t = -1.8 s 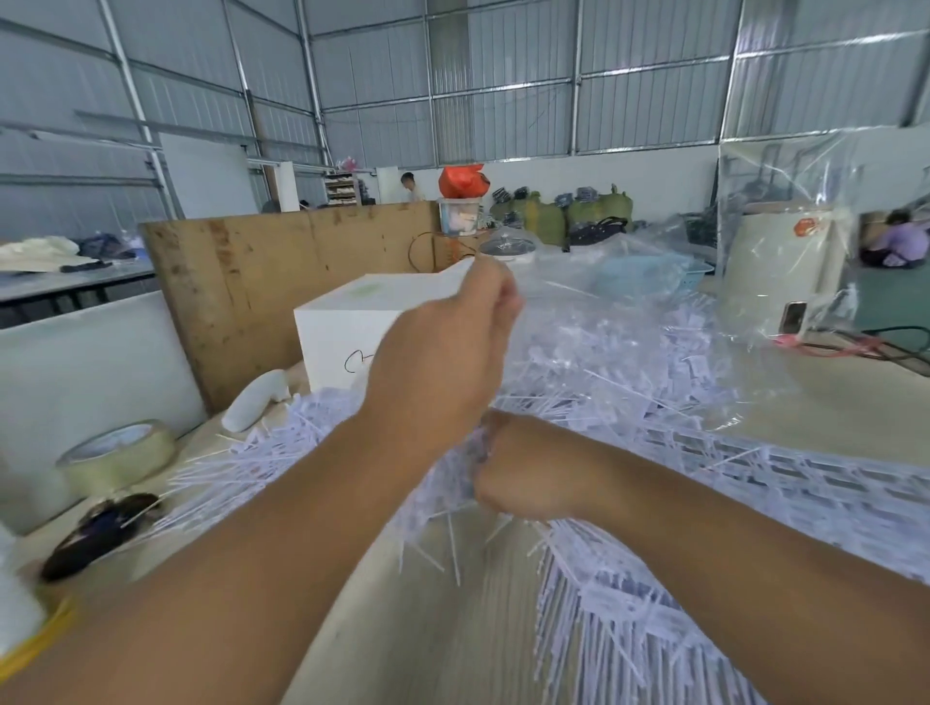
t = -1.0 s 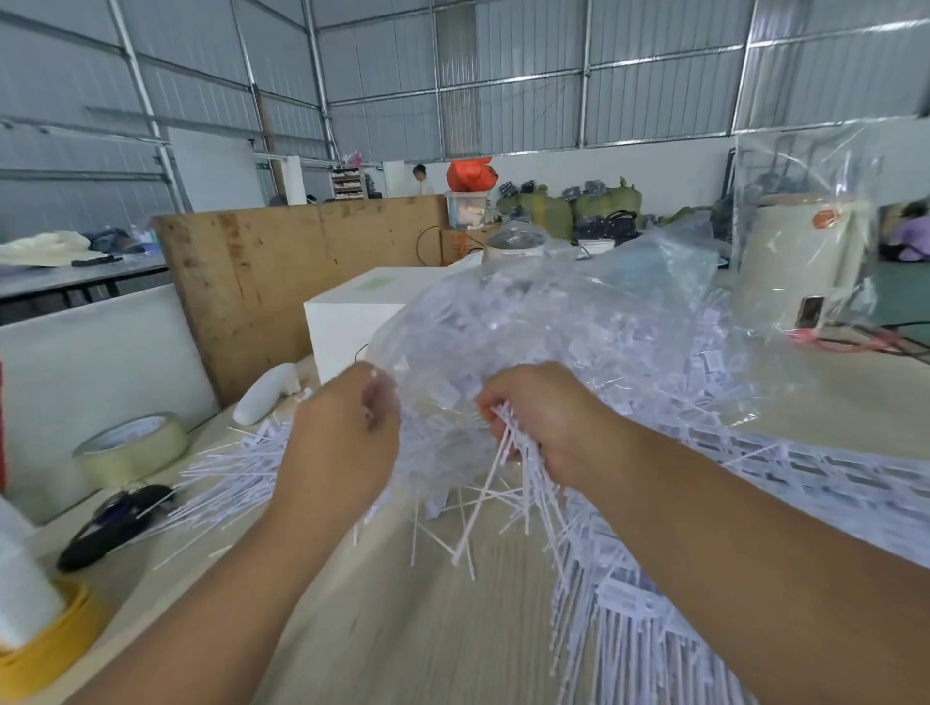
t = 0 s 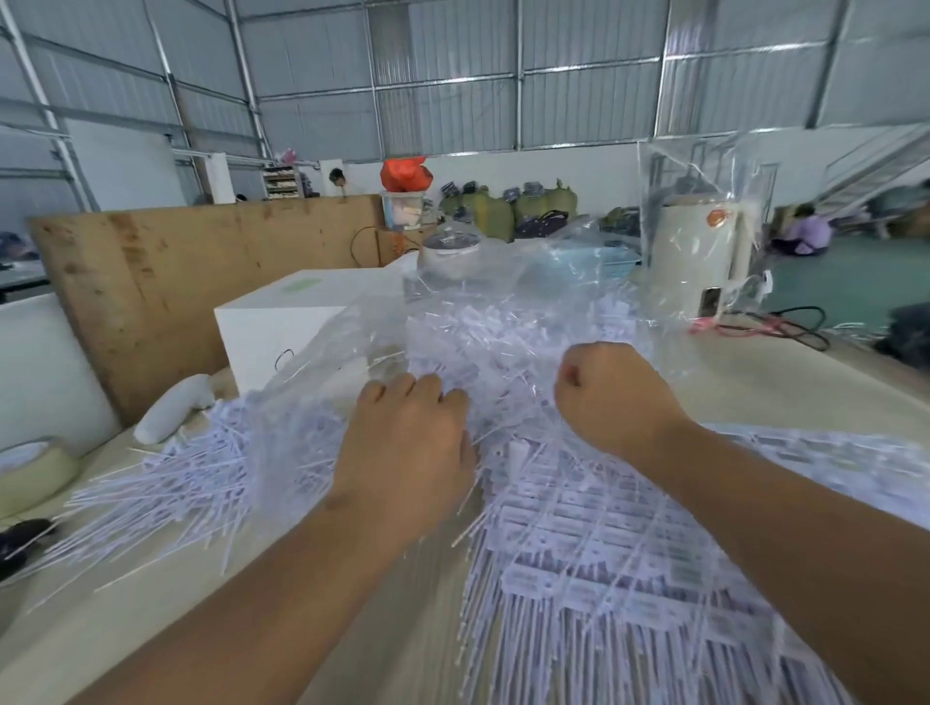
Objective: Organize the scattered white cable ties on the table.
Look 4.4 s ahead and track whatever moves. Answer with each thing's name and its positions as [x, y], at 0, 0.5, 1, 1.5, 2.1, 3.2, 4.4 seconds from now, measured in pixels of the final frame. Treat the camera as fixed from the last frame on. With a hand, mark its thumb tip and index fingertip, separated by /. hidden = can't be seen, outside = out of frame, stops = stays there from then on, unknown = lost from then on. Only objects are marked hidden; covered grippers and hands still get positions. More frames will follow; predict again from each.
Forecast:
clear plastic bag: [407, 349] [418, 361] [431, 352] [435, 371] [317, 400] [354, 361] [343, 375]
large bunch of white cable ties: [196, 472] [196, 472] [196, 472] [196, 472] [196, 472] [265, 457] [288, 480]
left hand: [455, 439]/[442, 430] [579, 432]/[538, 443] [529, 451]/[525, 426] [489, 458]/[497, 412] [311, 442]/[329, 418] [227, 433]/[172, 422] [231, 445]/[214, 449]
right hand: [573, 379]/[565, 393] [594, 408]/[584, 408] [644, 347]/[639, 368] [623, 434]/[583, 420] [444, 465]/[458, 484] [312, 407]/[336, 416] [268, 500]/[320, 501]

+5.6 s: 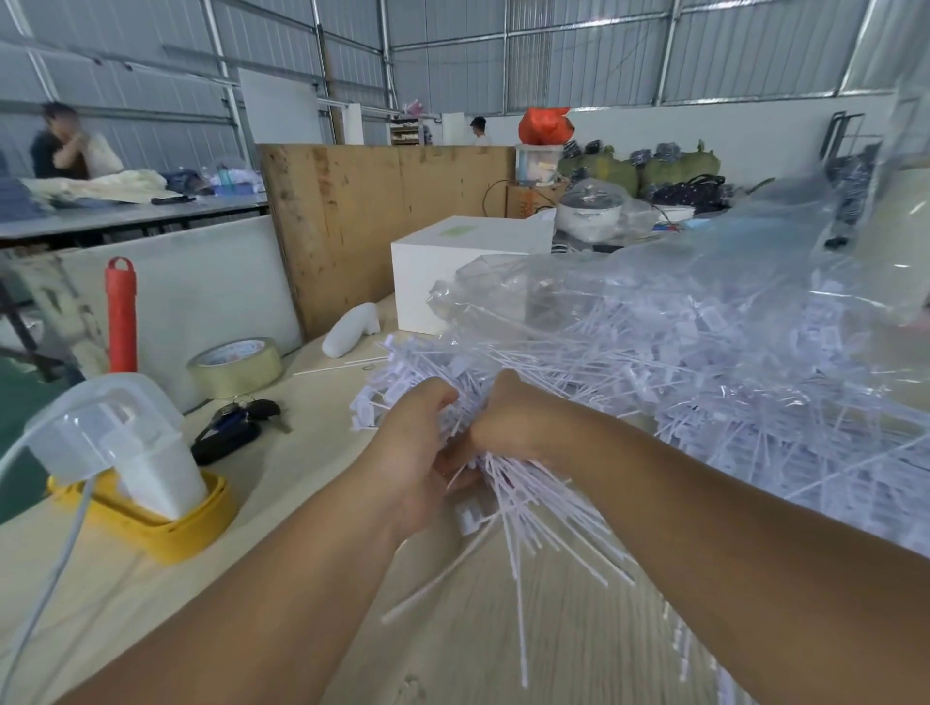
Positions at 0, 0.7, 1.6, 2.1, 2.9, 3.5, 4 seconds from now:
large bunch of white cable ties: [465, 422] [470, 436] [448, 456] [440, 454] [424, 450] [446, 460] [440, 475]
left hand: [463, 406]/[476, 413] [485, 548]/[449, 529] [419, 512]/[426, 508] [400, 509]/[447, 499] [427, 500]/[455, 480] [380, 415]/[368, 418] [369, 445]/[360, 497]
right hand: [442, 461]/[473, 407] [479, 461]/[504, 400] [448, 540]/[459, 448] [430, 508]/[473, 416] [438, 510]/[446, 437] [495, 479]/[495, 431] [452, 525]/[477, 441]

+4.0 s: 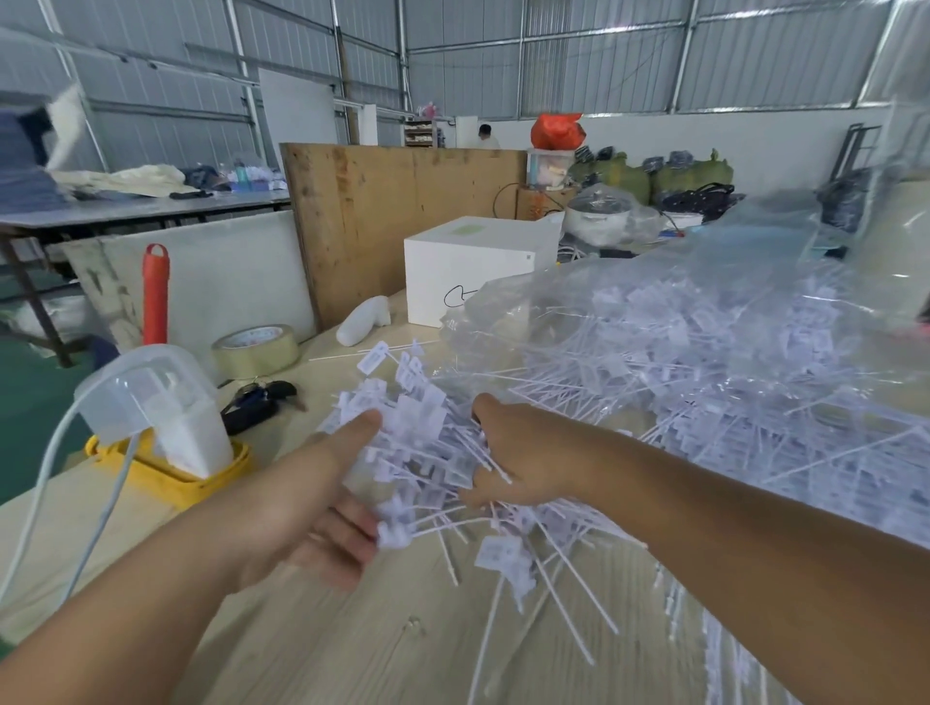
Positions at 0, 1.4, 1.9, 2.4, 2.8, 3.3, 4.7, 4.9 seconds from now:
clear plastic bag: [632, 305] [632, 305] [624, 295] [573, 296] [566, 292] [566, 300] [533, 304] [530, 301]
large bunch of white cable ties: [443, 451] [432, 450] [473, 433] [433, 410] [516, 355] [520, 346] hidden [502, 315]
left hand: [380, 417]/[369, 468] [395, 344]/[388, 343] [486, 324]/[449, 340] [377, 315]/[359, 334] [350, 375]/[379, 334] [385, 312]/[364, 333] [530, 491]/[474, 479] [450, 440]/[440, 446]
right hand: [453, 496]/[478, 423] [484, 472]/[475, 411] [525, 461]/[501, 401] [522, 412]/[462, 375] [586, 377]/[544, 307] [582, 374]/[572, 298] unknown

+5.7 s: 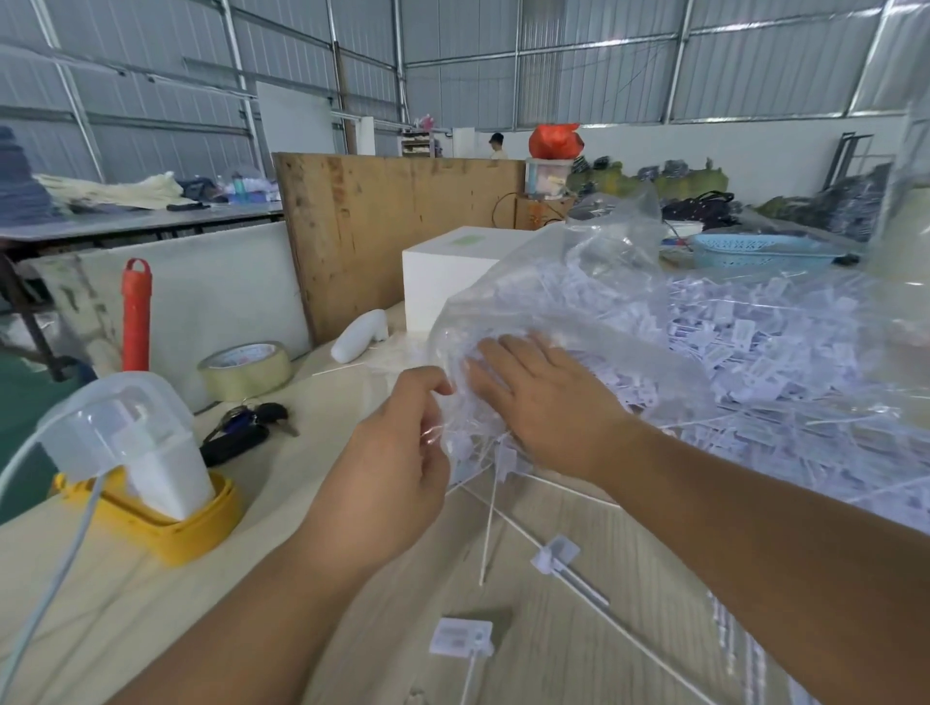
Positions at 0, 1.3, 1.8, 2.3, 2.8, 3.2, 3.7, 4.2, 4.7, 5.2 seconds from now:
clear plastic bag: [552, 320] [504, 321] [473, 308] [561, 305] [550, 333] [540, 325] [531, 330] [548, 336] [512, 346] [512, 346]
large bunch of white cable ties: [509, 349] hidden [488, 334] [547, 358] stops
small bunch of white cable ties: hidden [519, 458] [519, 458] [519, 458] [496, 483] [440, 457] [419, 454] [487, 459] [491, 429] [560, 447]
white cable tie with tag: [466, 648] [466, 648] [466, 648] [466, 648] [466, 648] [466, 648] [466, 648] [466, 648] [496, 662] [571, 665]
white cable tie with tag: [584, 593] [584, 593] [584, 593] [584, 593] [584, 593] [584, 593] [584, 593] [584, 593] [584, 593] [652, 678]
left hand: [435, 446]/[456, 397] [436, 403]/[438, 374] [441, 465]/[452, 465] [504, 369]/[494, 300] [423, 393]/[436, 388] [414, 350]/[426, 346] [405, 365]/[411, 364] [462, 423]/[443, 334] [526, 567]/[486, 561] [617, 593]/[554, 505]

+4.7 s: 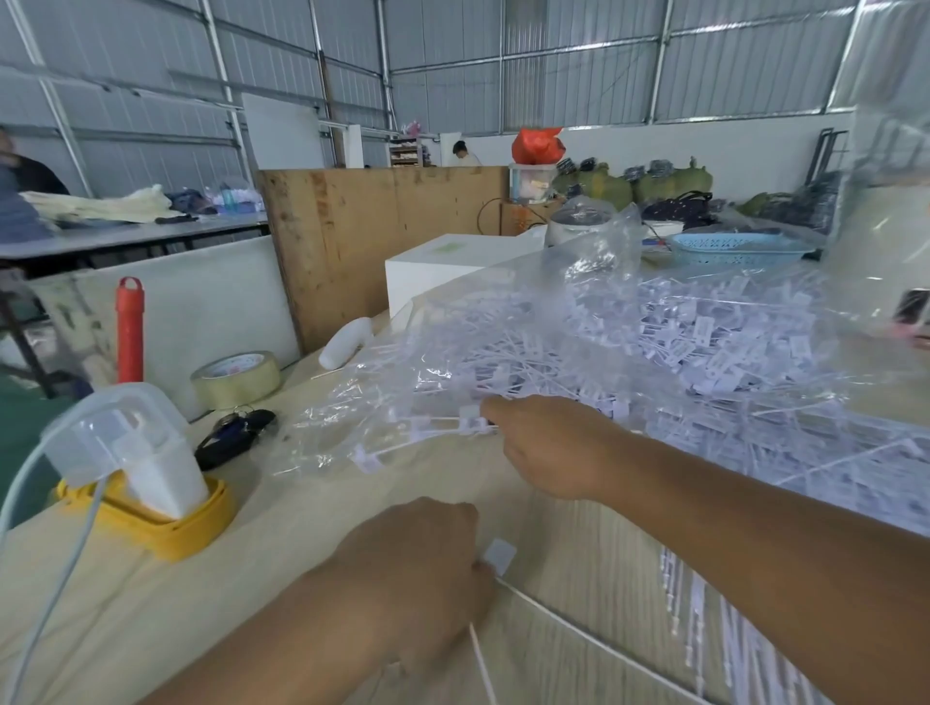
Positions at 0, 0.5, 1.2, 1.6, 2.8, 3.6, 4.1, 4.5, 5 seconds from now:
clear plastic bag: [480, 349] [480, 349] [480, 349] [480, 349] [466, 356] [420, 374] [446, 371] [446, 370] [455, 369]
small bunch of white cable ties: [458, 426] [513, 438] [549, 504] [536, 535] [592, 429] hidden hidden hidden hidden
white cable tie with tag: [474, 640] [541, 638] [532, 607] [546, 623] hidden hidden hidden hidden hidden
white cable tie with tag: [541, 603] [591, 628] [593, 592] [578, 622] hidden hidden hidden hidden hidden
left hand: [498, 551]/[462, 547] [576, 569]/[523, 494] [523, 508]/[497, 469] [507, 503]/[524, 487] [436, 515]/[430, 511] [545, 508]/[512, 516] [617, 459]/[556, 460] [514, 486]/[530, 476] [539, 442]/[530, 446]
right hand: [513, 430]/[491, 420] [519, 466]/[509, 457] [540, 522]/[572, 524] [510, 542]/[516, 542] [570, 393]/[555, 399] unknown

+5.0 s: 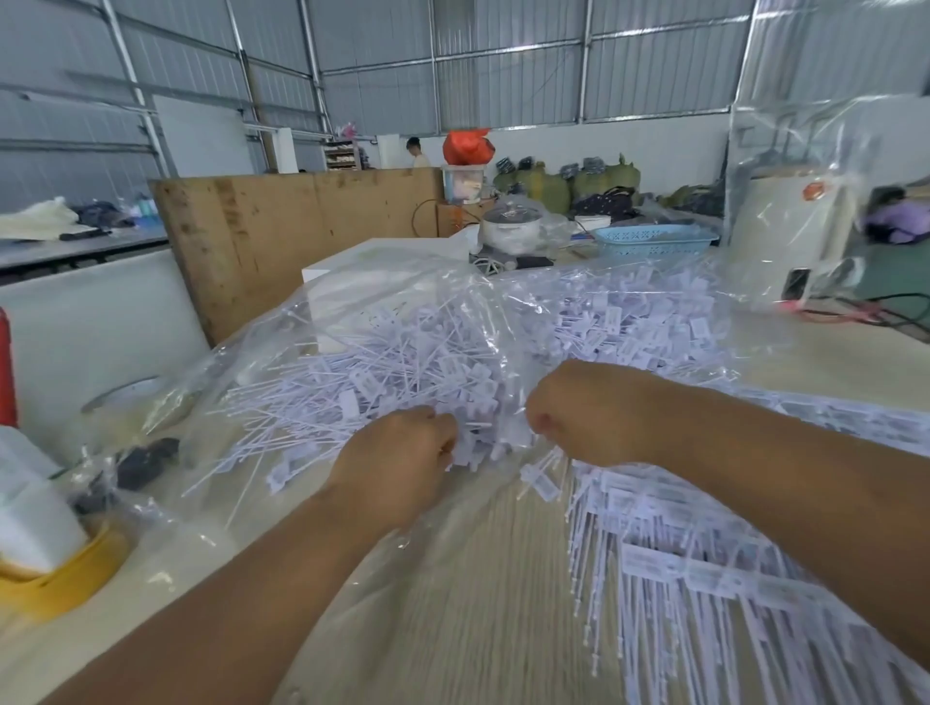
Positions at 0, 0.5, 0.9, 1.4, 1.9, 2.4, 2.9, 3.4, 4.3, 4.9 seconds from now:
clear plastic bag: [363, 378] [361, 383] [374, 383] [376, 385] [370, 388] [361, 393] [370, 378] [370, 357] [440, 369] [440, 369]
left hand: [454, 443]/[445, 448] [560, 480]/[546, 479] [530, 438]/[537, 466] [545, 460]/[541, 467] [390, 428]/[390, 430] [391, 507]/[385, 515] [417, 442]/[413, 463] [457, 453]/[481, 408] [789, 558]/[749, 551] [794, 545]/[756, 561]
right hand: [558, 417]/[549, 426] [569, 445]/[563, 460] [576, 431]/[550, 441] [591, 433]/[557, 444] [569, 427]/[533, 417] [552, 395]/[552, 408] [564, 413]/[588, 438] [570, 454]/[538, 441] [789, 591]/[768, 569] [873, 535]/outside

